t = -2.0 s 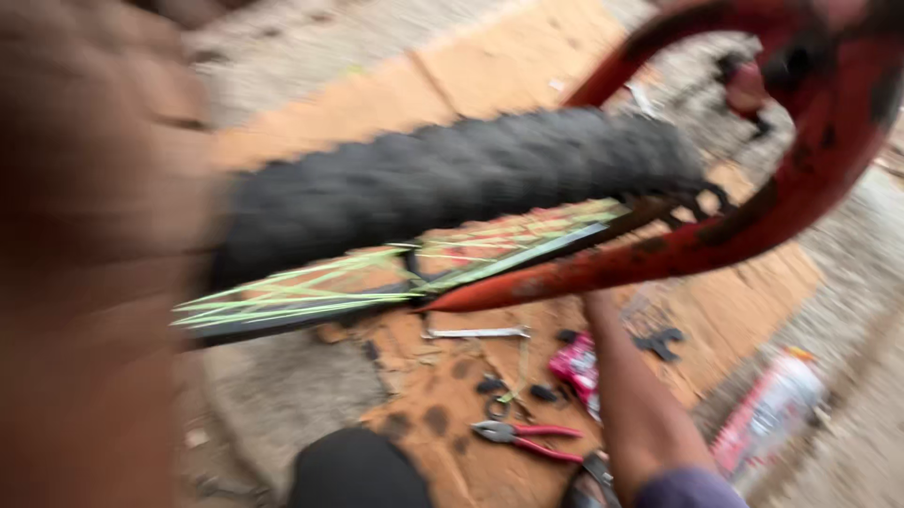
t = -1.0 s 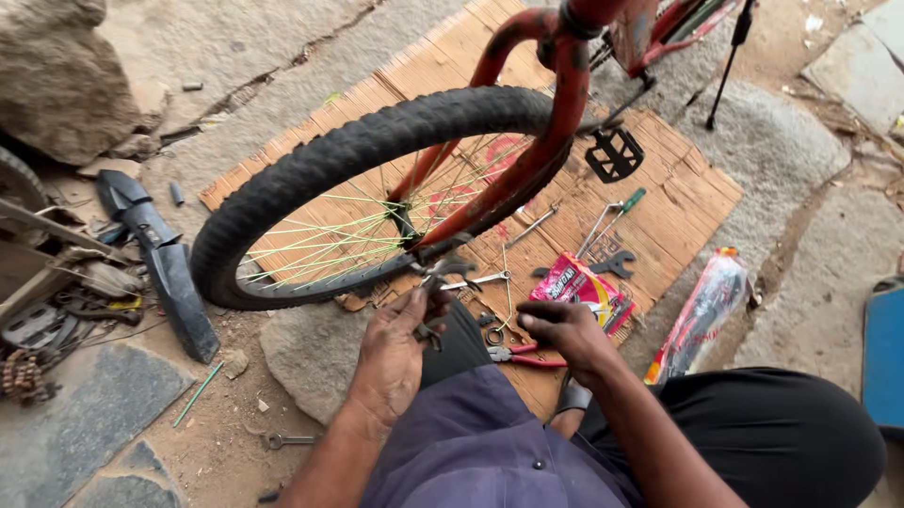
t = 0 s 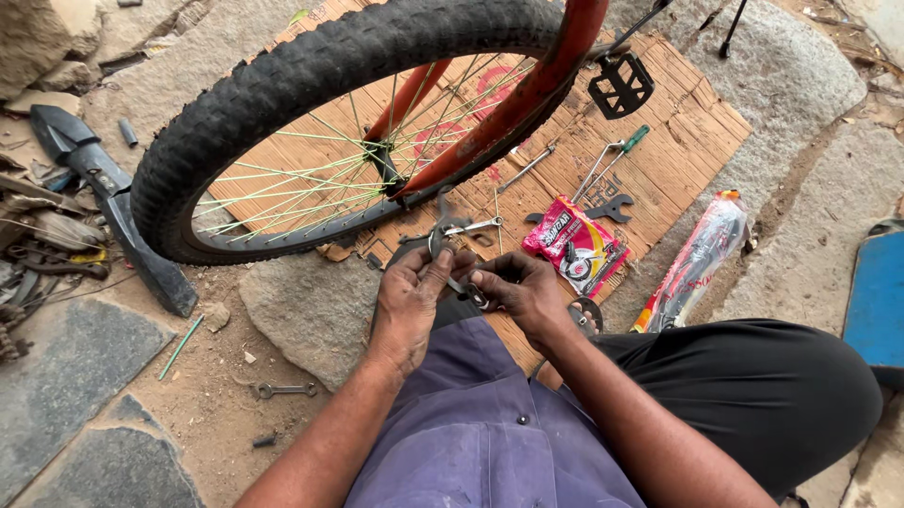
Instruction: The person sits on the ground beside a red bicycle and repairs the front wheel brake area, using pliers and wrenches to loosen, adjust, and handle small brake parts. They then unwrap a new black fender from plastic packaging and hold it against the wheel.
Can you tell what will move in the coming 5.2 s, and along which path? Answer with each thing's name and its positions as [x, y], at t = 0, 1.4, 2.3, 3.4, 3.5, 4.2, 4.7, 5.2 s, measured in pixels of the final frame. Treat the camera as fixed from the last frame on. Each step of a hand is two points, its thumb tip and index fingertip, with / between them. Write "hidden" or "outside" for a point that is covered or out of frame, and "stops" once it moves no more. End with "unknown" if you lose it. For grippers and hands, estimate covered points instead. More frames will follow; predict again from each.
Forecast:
metal brake caliper: [449, 257] [432, 241] [444, 273] [433, 267] [435, 267] [425, 266] [424, 264] [434, 258]
left hand: [444, 251]/[458, 251] [412, 248]/[432, 251] [438, 260]/[445, 257] [426, 257]/[429, 256] [431, 258]/[434, 258] [425, 251]/[432, 254] [422, 248]/[425, 252] [442, 253]/[442, 257]
right hand: [477, 275]/[481, 273] [486, 263]/[490, 271] [480, 276]/[480, 282] [494, 278]/[485, 269] [485, 284]/[480, 275] [474, 293]/[471, 272] [496, 273]/[490, 262] [468, 293]/[464, 280]

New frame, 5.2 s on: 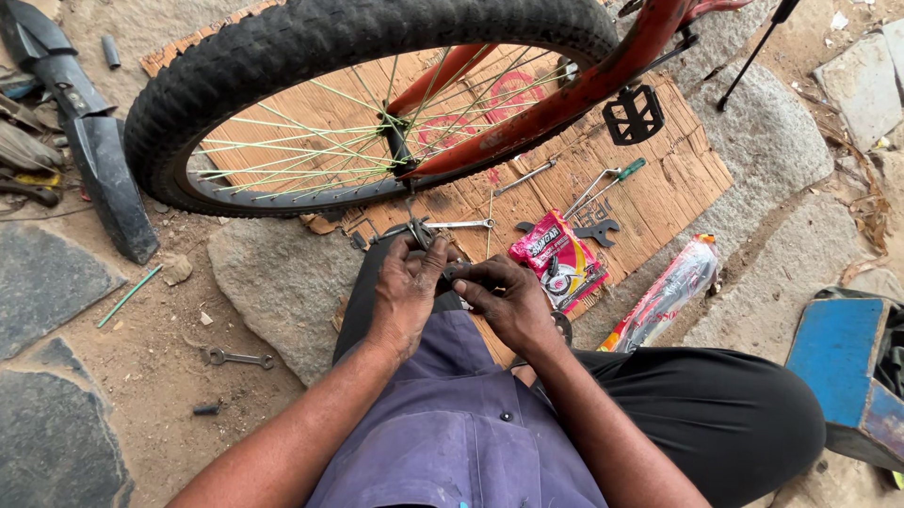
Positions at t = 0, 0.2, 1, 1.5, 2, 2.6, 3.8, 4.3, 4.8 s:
metal brake caliper: [431, 247] [428, 247] [430, 249] [434, 249] [432, 249] [450, 286] [404, 308] [402, 275] [408, 249]
red-handled pliers: hidden hidden hidden hidden hidden hidden [481, 302] [487, 267] [495, 283]
left hand: [442, 243]/[438, 248] [439, 242]/[436, 247] [439, 242]/[437, 245] [445, 246]/[445, 248] [441, 244]/[441, 247] [445, 250]/[457, 286] [365, 287]/[412, 266] [356, 263]/[400, 236] [380, 232]/[409, 214]
right hand: [459, 288]/[456, 275] [456, 291]/[457, 273] [453, 297]/[466, 272] [455, 298]/[469, 272] [462, 295]/[467, 271] [467, 287]/[466, 258] [486, 323]/[496, 300] [475, 279]/[482, 284] [498, 340]/[505, 295]

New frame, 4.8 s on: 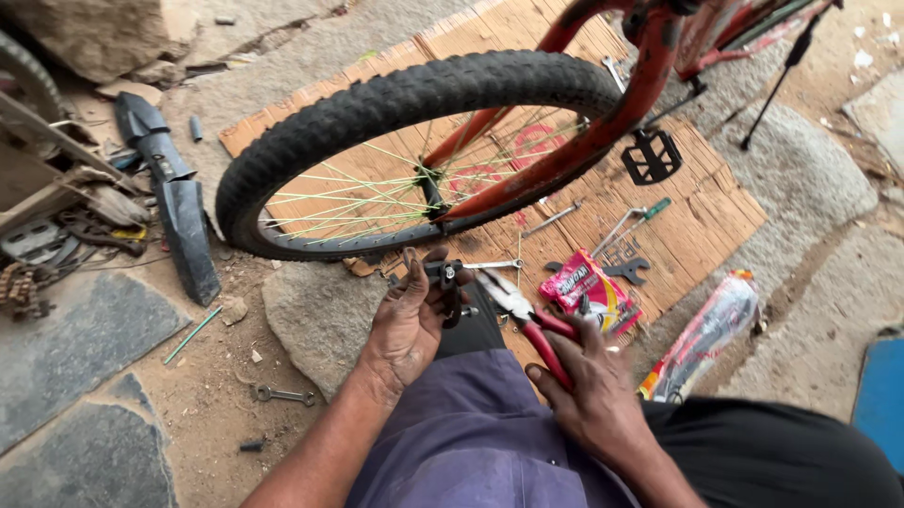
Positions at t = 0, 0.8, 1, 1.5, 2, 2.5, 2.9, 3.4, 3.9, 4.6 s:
metal brake caliper: [444, 285] [437, 282] [438, 280] [446, 278] [449, 282] [437, 284] [436, 308] [466, 301] [472, 298] [480, 306]
red-handled pliers: [525, 316] [511, 298] [514, 312] [522, 310] [524, 311] [535, 343] [531, 354] [534, 362] stops
left hand: [419, 270]/[444, 254] [431, 262]/[452, 258] [441, 270]/[453, 257] [444, 265]/[459, 251] [456, 269]/[461, 257] [428, 265]/[452, 261] [401, 256]/[416, 242] [447, 266]/[445, 245] [480, 295]/[482, 259] [475, 281]/[481, 256]
right hand: [530, 371]/[536, 327] [534, 350]/[539, 308] [536, 368]/[556, 349] [532, 369]/[531, 318] [551, 367]/[556, 320] [542, 378]/[551, 381] [520, 367]/[543, 354] [506, 313]/[499, 311] [520, 296]/[511, 316] [508, 312]/[501, 301]

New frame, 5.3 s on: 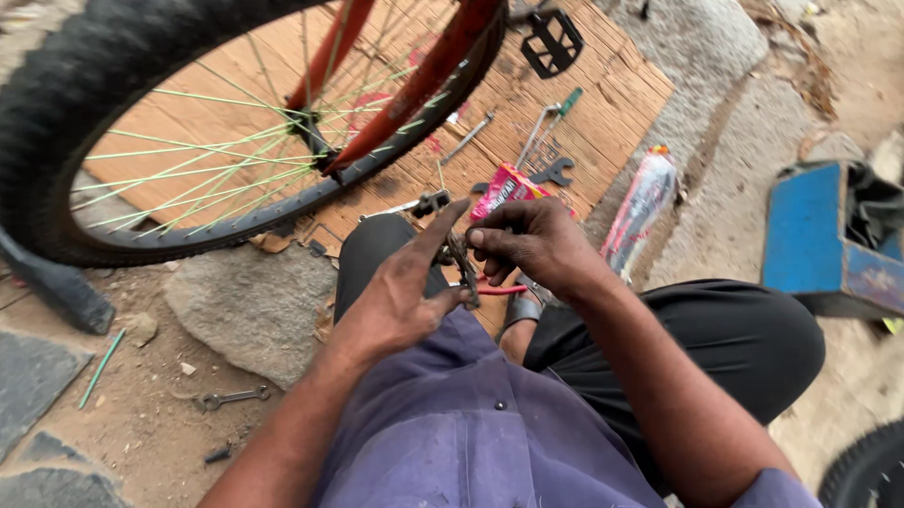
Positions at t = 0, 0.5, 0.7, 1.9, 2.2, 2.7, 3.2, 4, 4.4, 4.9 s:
metal brake caliper: [459, 257] [508, 228] [466, 228] [397, 263] [397, 263] [397, 263] [397, 263] [440, 220] [446, 170] [445, 172]
black rubber brake pad: hidden hidden hidden [464, 170] [435, 165] [443, 161] [445, 157] [478, 175] [486, 179] [476, 181]
left hand: [465, 293]/[458, 197] [528, 234]/[526, 187] [489, 214]/[490, 187] [466, 183]/[460, 161] [435, 174]/[432, 156] [438, 169]/[433, 155] [445, 168]/[442, 153] [432, 224]/[431, 215] [438, 173]/[436, 163] [455, 186]/[438, 163]
right hand: [479, 236]/[474, 237] [588, 185]/[586, 180] [552, 169]/[555, 173] [484, 175]/[483, 179] [452, 170]/[448, 172] [456, 175]/[447, 164] [462, 169]/[450, 161] [482, 157]/[489, 166] [494, 159]/[494, 171] [489, 165]/[490, 169]

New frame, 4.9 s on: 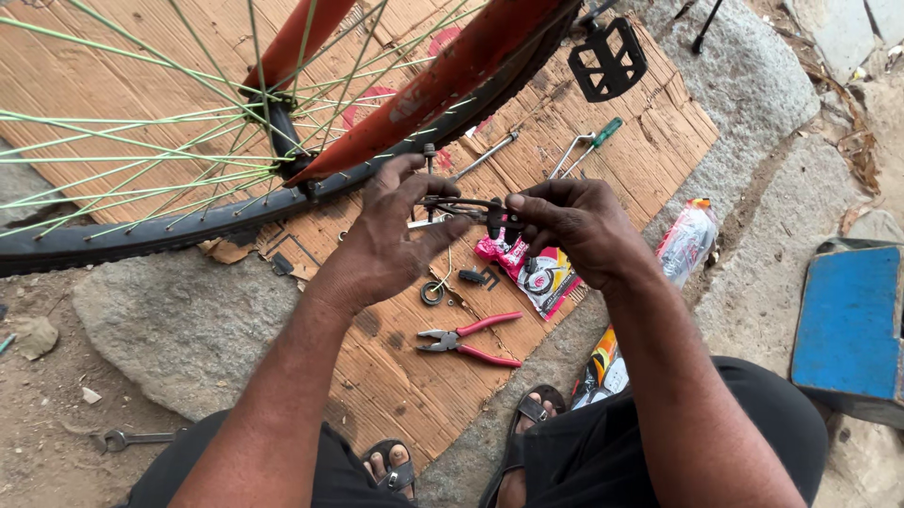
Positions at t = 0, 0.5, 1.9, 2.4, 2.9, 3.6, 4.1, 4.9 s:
metal brake caliper: [459, 206] [465, 248] [429, 213] [425, 218] [421, 228] [412, 228] [410, 226] [388, 223]
black rubber brake pad: [496, 220] [491, 253] [480, 225] [471, 229] [461, 237] [458, 232] [455, 230] [442, 226]
left hand: [468, 222]/[450, 189] [483, 270]/[497, 224] [476, 264]/[458, 210] [476, 266]/[459, 219] [461, 261]/[445, 217] [468, 264]/[437, 226] [465, 262]/[440, 199] [457, 254]/[421, 194]
right hand: [516, 202]/[513, 205] [491, 233]/[490, 230] [493, 209]/[483, 215] [478, 210]/[474, 220] [460, 241]/[459, 227] [457, 235]/[457, 224] [458, 234]/[457, 224] [472, 216]/[463, 206]

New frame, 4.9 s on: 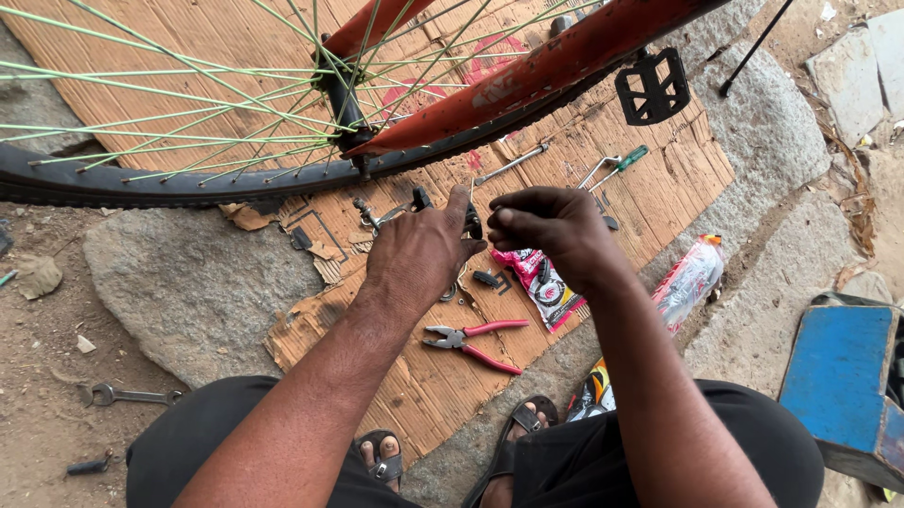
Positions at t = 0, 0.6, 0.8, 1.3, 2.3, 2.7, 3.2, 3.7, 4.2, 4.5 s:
metal brake caliper: [428, 209] [431, 211] [431, 211] [428, 209] [425, 203] [426, 202] [426, 204] [429, 198] [448, 197] [469, 202]
black rubber brake pad: [473, 222] [478, 225] [478, 225] [476, 223] [475, 213] [477, 217] [476, 219] [478, 213] [479, 200] [482, 188]
left hand: [485, 250]/[457, 188] [484, 250]/[459, 188] [482, 252]/[458, 188] [482, 249]/[456, 189] [463, 237]/[452, 184] [463, 233]/[452, 179] [464, 238]/[453, 183] [474, 236]/[461, 177] [481, 232]/[463, 171] [490, 223]/[476, 162]
right hand: [506, 215]/[496, 204] [487, 226]/[488, 225] [488, 224]/[487, 222] [501, 218]/[493, 204] [479, 229]/[491, 212] [483, 225]/[486, 209] [481, 225]/[485, 210] [485, 221]/[482, 205] [487, 212]/[492, 201] [492, 206]/[498, 194]

